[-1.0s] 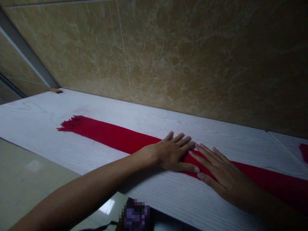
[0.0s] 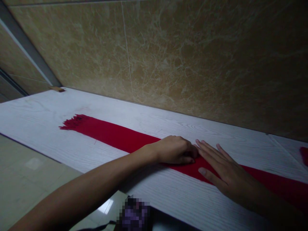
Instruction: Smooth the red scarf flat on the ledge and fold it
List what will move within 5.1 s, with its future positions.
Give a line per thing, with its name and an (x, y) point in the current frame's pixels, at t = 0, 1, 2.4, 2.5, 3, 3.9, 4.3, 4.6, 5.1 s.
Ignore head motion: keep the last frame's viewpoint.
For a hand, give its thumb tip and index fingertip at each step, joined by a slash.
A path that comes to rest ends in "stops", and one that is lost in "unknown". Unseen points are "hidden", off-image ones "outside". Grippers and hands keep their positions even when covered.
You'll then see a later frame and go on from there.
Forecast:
long red fringed scarf: (193, 167) (178, 158) (180, 159) (180, 157) (185, 157) (183, 156) (183, 155) (184, 156) (186, 156)
left hand: (192, 162)/(196, 161) (187, 126)/(179, 133) (148, 102)/(149, 102) (147, 100)/(148, 101) (141, 129)/(147, 124) (125, 140)/(130, 132) (125, 136)/(128, 124) (126, 137)/(129, 124) (128, 138)/(130, 126)
right hand: (198, 169)/(192, 147) (169, 163)/(170, 140) (138, 142)/(147, 126) (137, 148)/(145, 131) (136, 151)/(143, 133) (133, 151)/(138, 134) (130, 151)/(136, 131) (129, 150)/(135, 131) (132, 152)/(137, 133)

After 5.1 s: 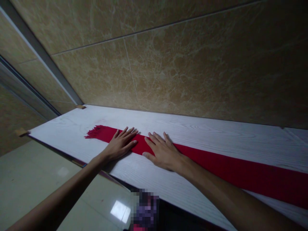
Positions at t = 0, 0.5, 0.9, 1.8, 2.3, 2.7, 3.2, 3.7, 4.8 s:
long red fringed scarf: (190, 155) (192, 156) (191, 156) (194, 156) (195, 155) (195, 156) (196, 155) (198, 156) (199, 156)
right hand: (141, 153)/(144, 137) (143, 155)/(146, 140) (146, 152)/(148, 137) (146, 152)/(148, 135) (149, 156)/(150, 139) (151, 154)/(152, 139) (154, 155)/(155, 139) (155, 158)/(157, 141) (156, 158)/(159, 140)

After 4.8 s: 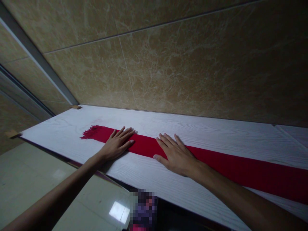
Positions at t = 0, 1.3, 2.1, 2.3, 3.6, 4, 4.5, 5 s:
right hand: (153, 156)/(156, 139) (160, 160)/(163, 142) (157, 154)/(160, 138) (157, 156)/(159, 140) (163, 161)/(163, 143) (169, 164)/(167, 145) (173, 165)/(171, 146) (146, 154)/(149, 138)

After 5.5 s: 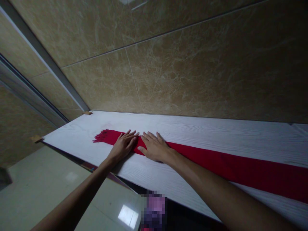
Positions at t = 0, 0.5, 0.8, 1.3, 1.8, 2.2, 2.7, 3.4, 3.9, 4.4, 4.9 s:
long red fringed scarf: (199, 158) (197, 158) (196, 158) (196, 158) (196, 158) (197, 158) (197, 159) (196, 158) (193, 158) stops
left hand: (136, 139)/(140, 135) (133, 138)/(134, 139) (138, 141)/(140, 133) (137, 139)/(140, 133) (136, 140)/(136, 133) (136, 140)/(136, 136) (136, 139)/(135, 136) (135, 135)/(135, 137) (136, 134)/(135, 137) (135, 132)/(130, 137) (135, 133)/(127, 137)
right hand: (137, 147)/(140, 135) (136, 149)/(140, 138) (136, 150)/(138, 138) (136, 151)/(138, 138) (136, 153)/(137, 139) (136, 153)/(137, 139) (136, 153)/(138, 139) (137, 153)/(137, 139) (148, 139)/(148, 140) (150, 138)/(150, 141) (149, 139)/(151, 143)

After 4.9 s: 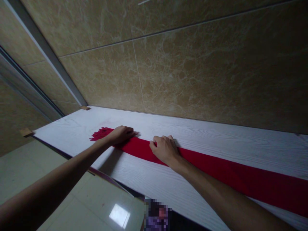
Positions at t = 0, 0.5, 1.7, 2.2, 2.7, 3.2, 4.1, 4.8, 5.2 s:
long red fringed scarf: (197, 164) (198, 164) (197, 163) (196, 164) (195, 162) (188, 160) (177, 158) (232, 174) (217, 170)
left hand: (136, 134)/(127, 138) (136, 134)/(132, 138) (126, 130)/(116, 135) (130, 136)/(133, 131) (133, 138)/(136, 130) (158, 148)/(161, 136) (247, 193)/(244, 163) (224, 180)/(219, 157) (167, 154)/(166, 141)
right hand: (151, 141)/(153, 146) (151, 141)/(152, 143) (148, 143)/(153, 141) (149, 144)/(151, 140) (165, 158)/(168, 141) (172, 156)/(173, 139) (260, 177)/(252, 156) (294, 197)/(278, 170) (296, 198)/(274, 177)

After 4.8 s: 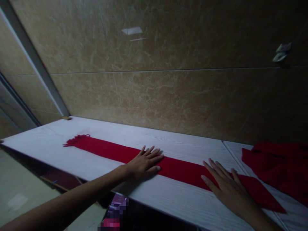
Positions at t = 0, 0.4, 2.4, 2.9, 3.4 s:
long red fringed scarf: (171, 167) (164, 165) (152, 152) (154, 148) (155, 149)
left hand: (160, 169)/(164, 156) (129, 155)/(133, 146) unknown
right hand: (202, 178)/(201, 164) (204, 179)/(201, 170) (204, 158)/(206, 152) (211, 149)/(211, 144) (213, 152)/(211, 149)

